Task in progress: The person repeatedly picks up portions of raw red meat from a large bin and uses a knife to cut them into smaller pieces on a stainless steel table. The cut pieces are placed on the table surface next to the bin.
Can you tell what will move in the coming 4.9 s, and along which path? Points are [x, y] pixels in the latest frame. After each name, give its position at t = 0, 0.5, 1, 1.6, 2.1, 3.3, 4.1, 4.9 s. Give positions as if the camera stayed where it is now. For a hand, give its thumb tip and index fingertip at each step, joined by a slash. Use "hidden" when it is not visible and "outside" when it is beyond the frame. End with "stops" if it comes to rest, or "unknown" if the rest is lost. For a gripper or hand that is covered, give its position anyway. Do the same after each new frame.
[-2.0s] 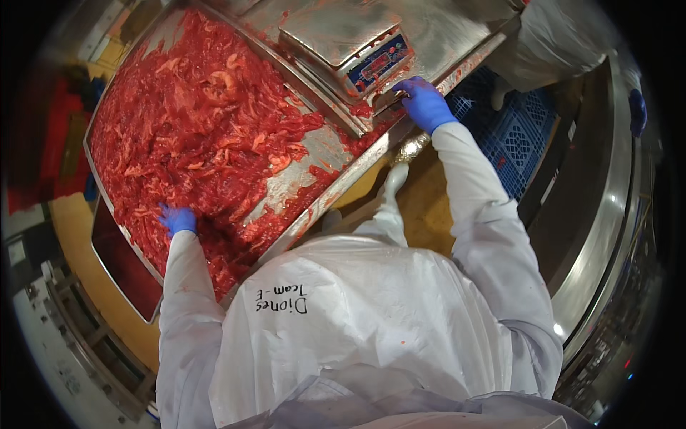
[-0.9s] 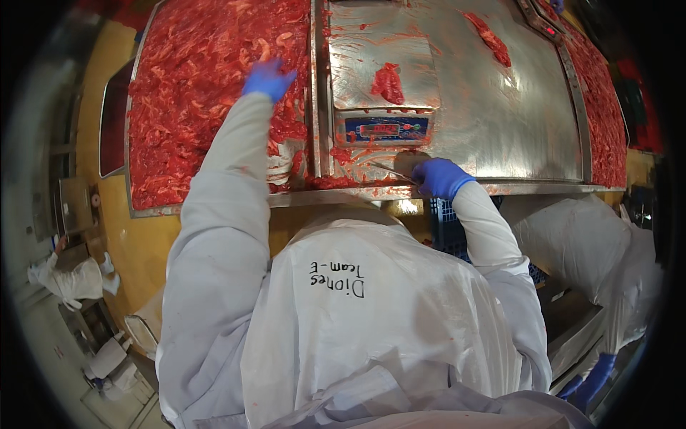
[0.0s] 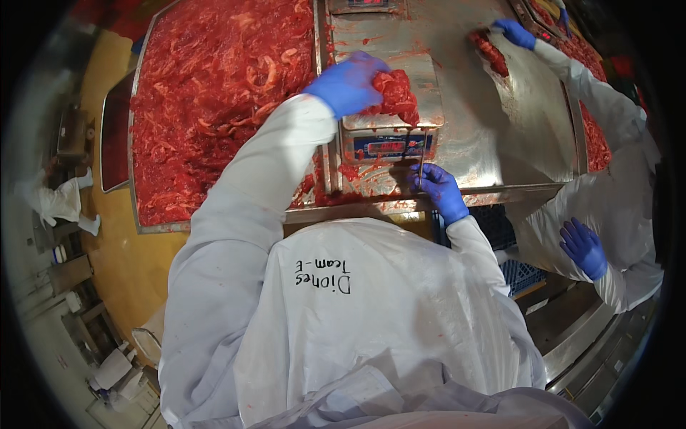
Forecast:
metal scissors: [421, 166] [408, 128] [381, 136] [403, 107] [396, 119] [461, 133] [418, 83] [389, 32]
portion of raw red meat: [393, 94] [383, 90] [382, 92] [382, 91] [400, 95] [400, 95] [393, 95] [473, 91]
left hand: [379, 92]/[382, 72] [351, 112]/[352, 96] [357, 135]/[352, 115] [313, 162]/[324, 145] [331, 134]/[330, 112] [356, 145]/[364, 147] [377, 93]/[387, 64] [250, 138]/[238, 135]
right hand: [417, 184]/[414, 171] [417, 145]/[404, 146] [387, 147]/[377, 152] [406, 110]/[396, 111] [401, 125]/[394, 128] [468, 160]/[450, 149] [405, 101]/[404, 91] [384, 58]/[398, 46]

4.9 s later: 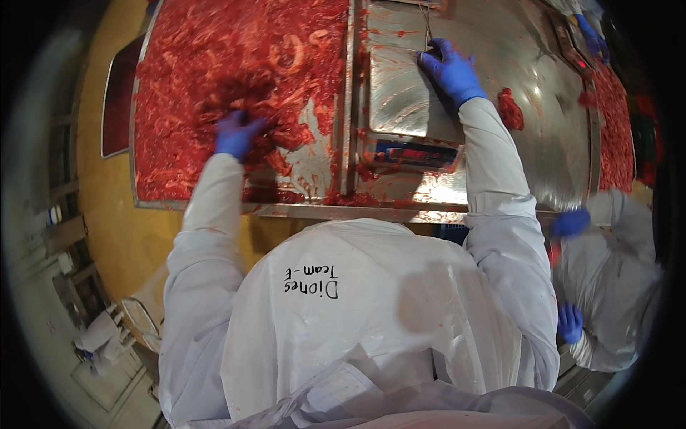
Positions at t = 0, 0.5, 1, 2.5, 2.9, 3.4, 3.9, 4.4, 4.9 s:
metal scissors: [428, 30] [429, 72] [424, 182] [487, 153] [462, 155] [428, 158] [418, 152] [405, 131] [338, 141]
portion of raw red meat: hidden [290, 122] [357, 116] [445, 111] [445, 111] [445, 111] [440, 111] [434, 107] [434, 107]
left hand: [261, 121]/[248, 116] [290, 123]/[290, 111] [352, 121]/[357, 115] [345, 67]/[340, 36] [375, 79]/[378, 59] [375, 123]/[375, 118] [383, 120]/[383, 115] [382, 127]/[385, 119] [344, 157]/[342, 147]
right hand: [418, 57]/[433, 45] [433, 82]/[442, 67] [416, 204]/[424, 189] [471, 172]/[471, 164] [377, 166]/[377, 147] [434, 184]/[423, 177] [429, 173]/[415, 170] [412, 154]/[402, 151] [343, 165]/[339, 123]

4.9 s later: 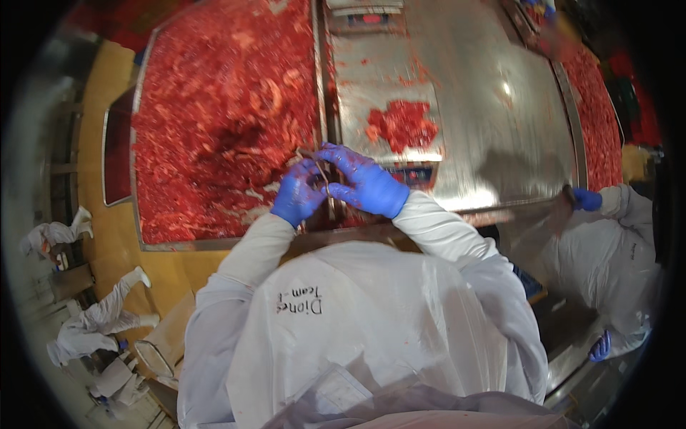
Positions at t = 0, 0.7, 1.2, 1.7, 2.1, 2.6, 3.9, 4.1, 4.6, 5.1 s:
metal scissors: [319, 169] [430, 188] [429, 188] [428, 185] [430, 187] [446, 185] [399, 175] [430, 189] [407, 160] [382, 155]
portion of raw red meat: hidden hidden [309, 182] [404, 133] [399, 132] [399, 132] [399, 132] [399, 132] [411, 121] [407, 119]
left hand: [330, 185]/[328, 175] [266, 194]/[254, 184] [308, 171]/[310, 164] [397, 133]/[407, 113] [317, 178]/[312, 174] [335, 123]/[335, 94] [353, 131]/[349, 121] [294, 139]/[294, 138] [368, 137]/[374, 129] [360, 137]/[356, 133]
right hand: [327, 191]/[318, 154] [419, 203]/[441, 179] [417, 199]/[440, 175] [419, 196]/[441, 174] [419, 198]/[441, 177] [433, 195]/[446, 179] [409, 204]/[396, 196] [436, 200]/[423, 192] [409, 184]/[403, 180] [390, 170]/[379, 172]

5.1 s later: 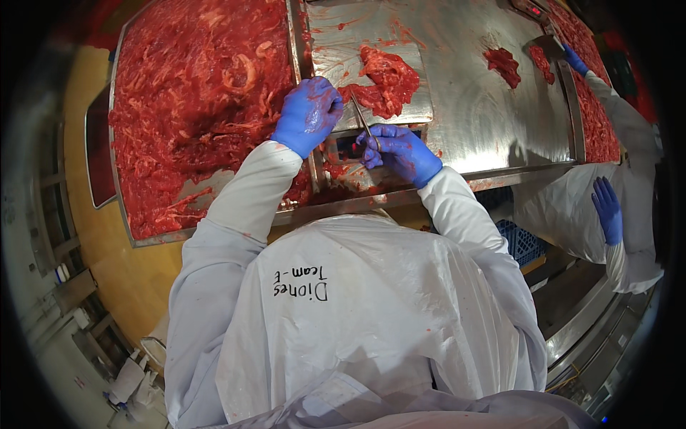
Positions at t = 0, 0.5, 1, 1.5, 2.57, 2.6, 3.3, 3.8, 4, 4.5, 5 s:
metal scissors: [363, 122] [346, 147] [399, 97] [410, 57] [402, 171] [387, 172] [357, 117] [363, 113] [378, 128] [351, 187] [381, 126]
portion of raw red meat: [386, 82] [384, 81] [390, 80] [440, 59] [453, 67] [453, 67] [453, 67] [453, 67] [453, 67] hidden hidden
left hand: [337, 105]/[333, 101] [311, 114]/[306, 110] [362, 84]/[366, 54] [286, 154]/[285, 134] [309, 133]/[307, 112] [310, 141]/[307, 122] [323, 168]/[323, 157] [312, 99]/[306, 84] [312, 112]/[311, 108] [245, 153]/[238, 125] [353, 104]/[357, 93]
right hand: [372, 138]/[361, 140] [350, 155]/[344, 153] [395, 126]/[390, 117] [403, 67]/[407, 50] [393, 184]/[398, 164] [385, 190]/[387, 168] [365, 137]/[354, 137] [375, 120]/[359, 126] [390, 134]/[369, 147] [362, 205]/[351, 195] [384, 158]/[378, 148]

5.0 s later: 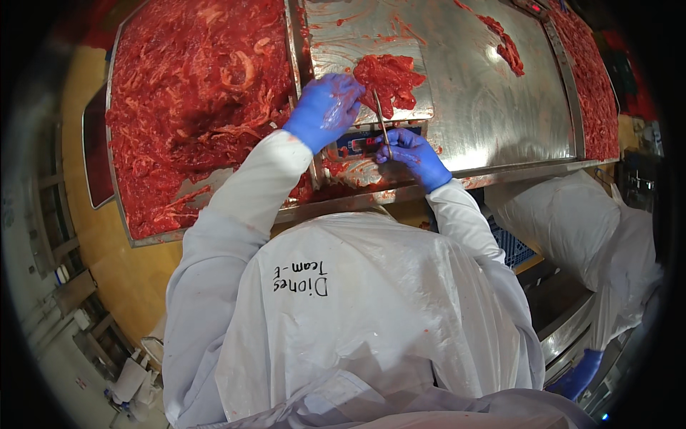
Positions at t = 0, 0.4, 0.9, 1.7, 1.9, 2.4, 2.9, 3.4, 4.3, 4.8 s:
metal scissors: [382, 122] [375, 71] [399, 163] [398, 164] [398, 160] [386, 89] [363, 118] [375, 109] [342, 111] [410, 166]
portion of raw red meat: [387, 82] [403, 59] [448, 68] stops
portion of raw red meat: hidden hidden [243, 115] [319, 81] [399, 64] [392, 76] [390, 85] [392, 86] [382, 88] [382, 88]
left hand: [354, 100]/[357, 90] [288, 111]/[289, 93] [265, 142]/[256, 130] [313, 80]/[308, 59] [397, 65]/[396, 44] [338, 79]/[338, 69] [278, 128]/[278, 116] [318, 124]/[315, 114] [304, 167]/[305, 164] [243, 145]/[247, 133]
right hand: [385, 155]/[379, 144] [362, 87]/[370, 57] [392, 178]/[402, 149] [396, 178]/[406, 155] [397, 177]/[405, 154] [389, 107]/[379, 108] [378, 133]/[360, 141] [388, 120]/[372, 127] [347, 131]/[340, 130] [407, 182]/[403, 169]

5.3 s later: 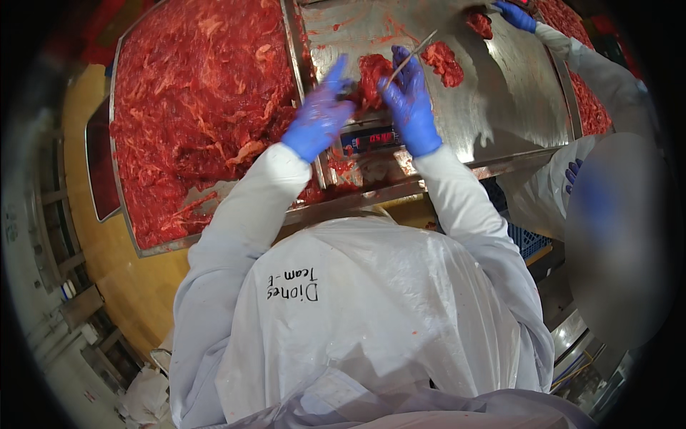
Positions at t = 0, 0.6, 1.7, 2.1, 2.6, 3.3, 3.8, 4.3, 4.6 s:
metal scissors: [407, 61] [422, 77] [410, 163] [384, 123] [386, 132] [358, 172] [380, 170] [380, 172] [391, 166]
portion of raw red meat: [375, 80] [478, 115] [478, 115] [478, 115] hidden hidden hidden hidden hidden
small strip of raw meat: hidden hidden hidden hidden hidden hidden hidden [300, 171] [335, 86]
left hand: [349, 104]/[343, 60] [259, 155]/[257, 150] [300, 112]/[301, 104] [350, 83]/[346, 75] [325, 105]/[320, 100] [241, 136]/[241, 124] [216, 192]/[210, 191] [309, 189]/[312, 187] [314, 76]/[314, 68]
right hand: [377, 80]/[399, 51] [410, 88]/[443, 70] [401, 173]/[416, 147] [382, 141]/[377, 135] [394, 153]/[379, 156] [374, 196]/[364, 190] [393, 196]/[382, 185] [391, 199]/[381, 188] [399, 192]/[391, 180]

